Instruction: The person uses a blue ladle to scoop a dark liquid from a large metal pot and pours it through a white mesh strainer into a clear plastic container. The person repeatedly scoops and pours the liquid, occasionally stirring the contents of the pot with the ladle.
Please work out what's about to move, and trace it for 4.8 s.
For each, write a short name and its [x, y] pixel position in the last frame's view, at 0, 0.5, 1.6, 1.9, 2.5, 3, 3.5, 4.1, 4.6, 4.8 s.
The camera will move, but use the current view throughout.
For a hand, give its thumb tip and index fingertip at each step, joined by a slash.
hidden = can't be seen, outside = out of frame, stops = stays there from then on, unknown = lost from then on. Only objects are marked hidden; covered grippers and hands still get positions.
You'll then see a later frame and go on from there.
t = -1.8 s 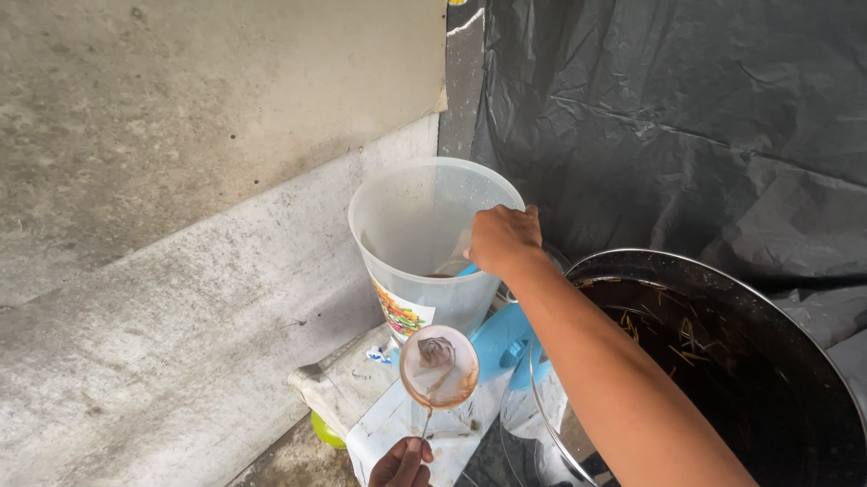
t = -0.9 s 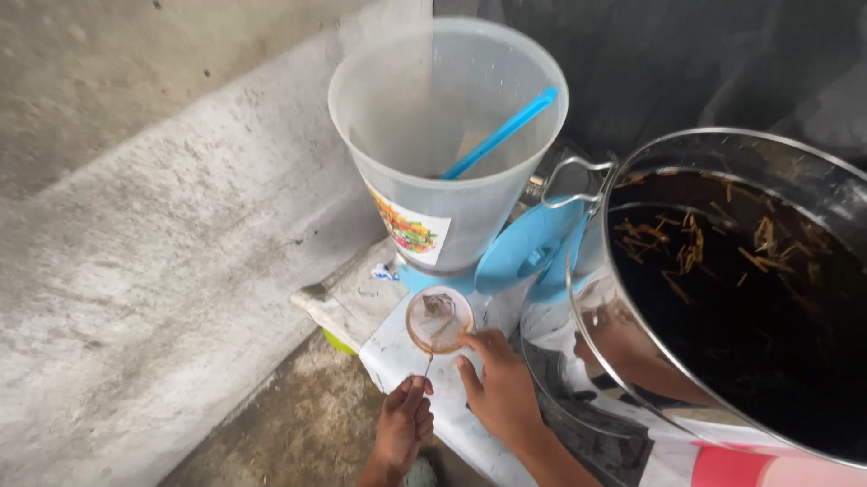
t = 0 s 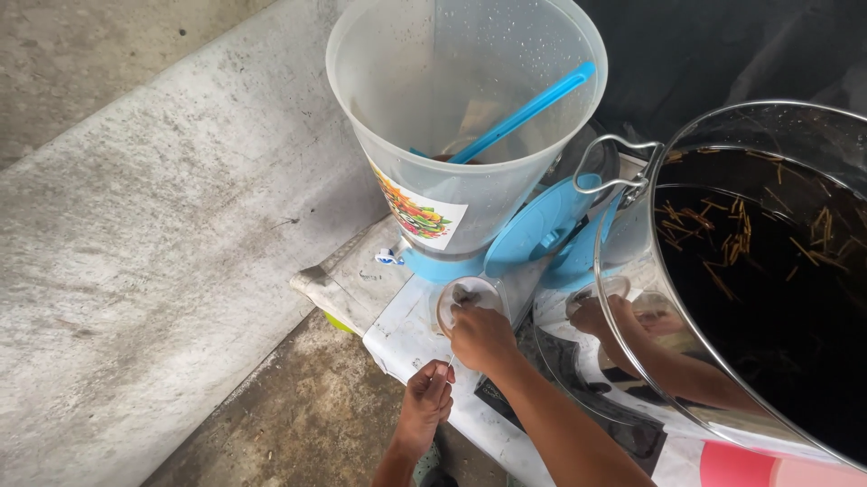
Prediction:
white mesh strainer with wire handle: [467, 304] [441, 311] [446, 321] [437, 310] [442, 321] [451, 314] [458, 315] [461, 319] [461, 311] [457, 309]
left hand: [446, 364]/[450, 386] [424, 367]/[430, 384] [421, 374]/[424, 390] [419, 363]/[425, 379] [416, 374]/[419, 391] [428, 363]/[430, 385] [435, 366]/[432, 388] [431, 368]/[428, 392] [428, 365]/[429, 389] [426, 365]/[430, 385]
right hand: [463, 331]/[461, 327] [506, 312]/[490, 315] [492, 299]/[486, 299] [487, 281]/[480, 295] [489, 281]/[485, 294] [468, 326]/[445, 296] [468, 331]/[470, 338] [490, 311]/[494, 320] [493, 299]/[496, 321] [484, 295]/[494, 287]

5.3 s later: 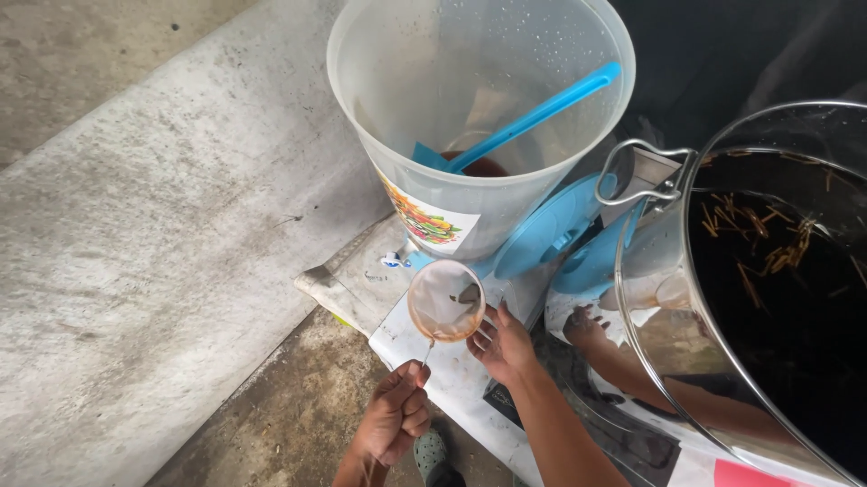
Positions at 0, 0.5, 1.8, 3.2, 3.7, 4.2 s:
white mesh strainer with wire handle: [446, 302] [444, 301] [463, 319] [477, 342] [475, 343] [455, 344]
left hand: [416, 369]/[420, 386] [414, 368]/[415, 383] [423, 369]/[424, 394] [428, 386]/[421, 410] [427, 384]/[417, 408] [406, 386]/[396, 410]
right hand: [503, 300]/[477, 304] [467, 308]/[469, 301] [481, 308]/[478, 308] [473, 306]/[485, 313] [474, 312]/[482, 311] [496, 296]/[494, 305]

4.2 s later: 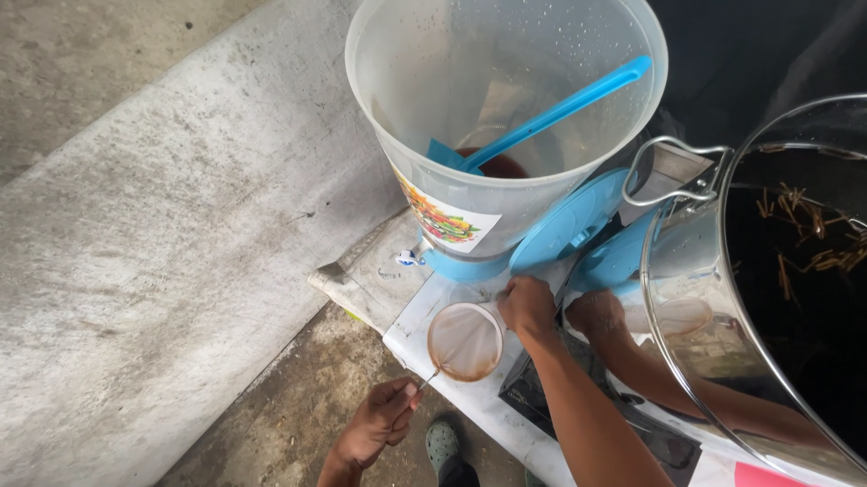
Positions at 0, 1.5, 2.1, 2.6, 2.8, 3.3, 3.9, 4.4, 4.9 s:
white mesh strainer with wire handle: [465, 342] [468, 332] [488, 328] [487, 329] [484, 326] [466, 308] [459, 302] [449, 301] [452, 300]
left hand: [416, 386]/[406, 409] [423, 374]/[414, 398] [436, 373]/[426, 396] [441, 373]/[429, 394] [434, 374]/[440, 398] [434, 341]/[436, 348] [427, 341]/[431, 358] [417, 341]/[421, 356] [422, 340]/[429, 348]
right hand: [506, 293]/[504, 302] [471, 319]/[490, 304] [508, 299]/[509, 297] [509, 299]/[513, 304] [502, 294]/[511, 306] [516, 274]/[500, 278] [496, 328]/[496, 313] [483, 324]/[490, 310] [470, 324]/[471, 321]

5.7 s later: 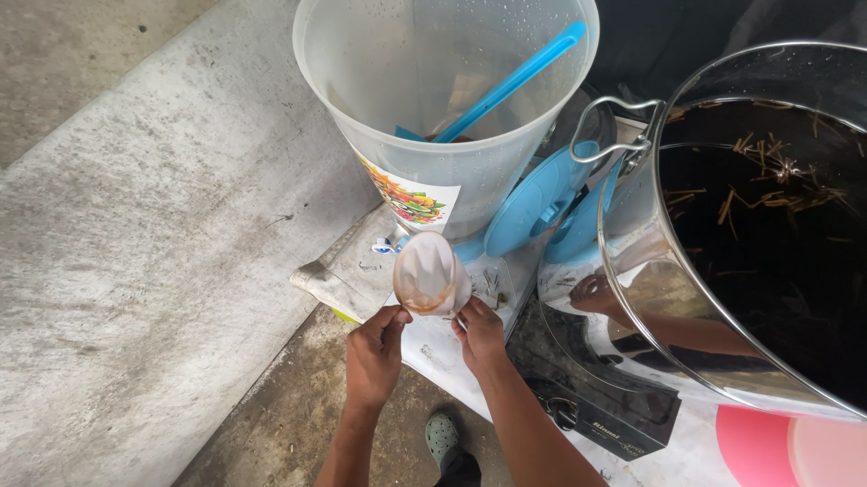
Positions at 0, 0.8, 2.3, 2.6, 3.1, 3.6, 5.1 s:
white mesh strainer with wire handle: [427, 275] [397, 288] [442, 309] [453, 296] [447, 302] [461, 315] [384, 66]
blue plastic ladle: [492, 97] [492, 97] [492, 97] [492, 97] [492, 97] [472, 110] outside
left hand: [401, 314]/[409, 324] [360, 321]/[365, 329] [394, 346]/[408, 347] [395, 348]/[410, 337] [397, 353]/[400, 348] [414, 361]/[415, 354] [291, 204]/[306, 184]
right hand: [458, 297]/[460, 292] [484, 275]/[476, 276] [495, 310]/[490, 293] [504, 308]/[510, 277] [516, 69]/[529, 15] [500, 106]/[501, 106] outside

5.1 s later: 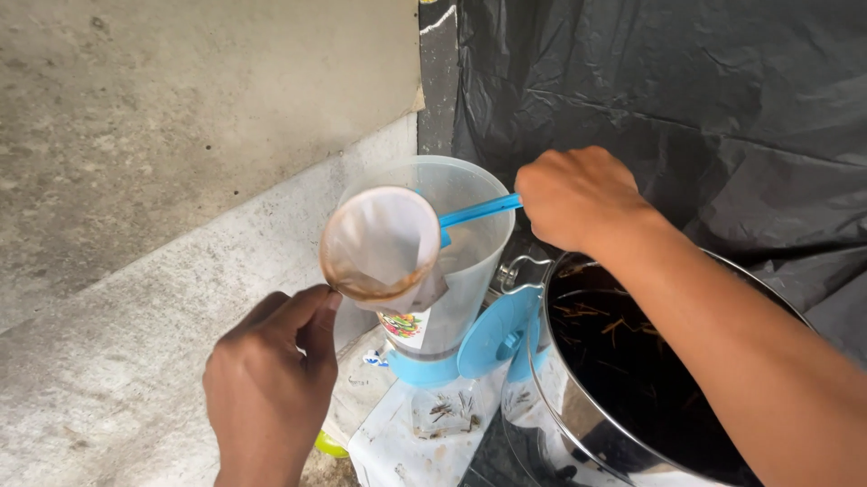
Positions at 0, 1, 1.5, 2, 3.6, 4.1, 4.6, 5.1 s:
white mesh strainer with wire handle: [381, 246] [496, 152] [662, 320] [669, 288] [616, 244] [635, 256] [634, 279] [597, 196]
blue plastic ladle: [477, 211] [602, 188] [833, 230] outside [777, 323] [741, 312] [763, 335] [760, 325]
left hand: [323, 309]/[332, 299] [414, 226]/[419, 234] [596, 345]/[593, 344] [585, 316]/[605, 311] [550, 272]/[558, 273] [567, 289]/[568, 303] [570, 313]/[566, 326] [518, 238]/[531, 240]
right hand: [565, 206]/[562, 221] [667, 196]/[648, 242] outside outside outside outside outside outside

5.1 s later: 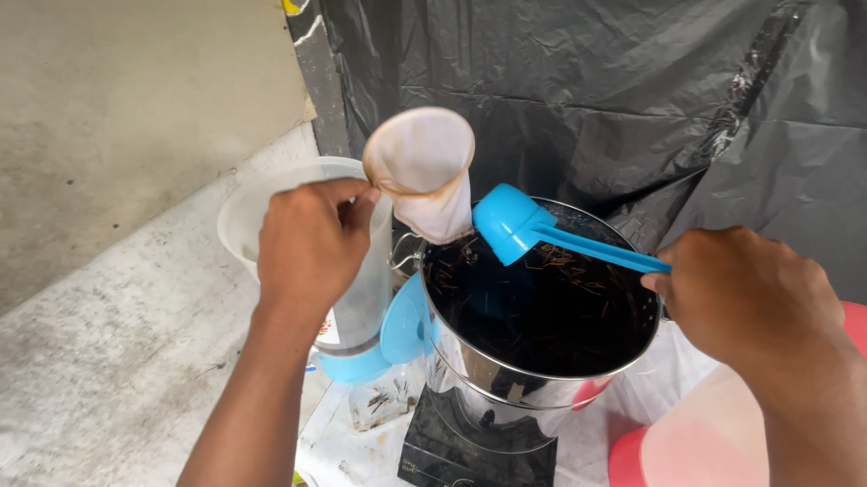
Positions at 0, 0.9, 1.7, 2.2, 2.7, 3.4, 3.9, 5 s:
white mesh strainer with wire handle: [420, 157] [307, 217] [322, 208] [334, 207] [337, 210] [335, 205] stops
blue plastic ladle: [566, 239] [575, 264] [541, 278] [569, 282] [547, 296] [513, 317] [529, 277] [589, 345]
left hand: [362, 203]/[376, 204] [264, 254]/[279, 259] [282, 240]/[287, 254] [296, 238]/[299, 240] [302, 236]/[304, 241] [300, 235]/[303, 240] [296, 237]/[299, 241] [285, 239]/[301, 241]
right hand: [657, 285]/[692, 297] [667, 309]/[662, 318] [615, 307]/[619, 325] [613, 270]/[627, 298] [597, 339]/[615, 350] [526, 310]/[554, 316] [562, 271]/[596, 272] [617, 334]/[635, 332]

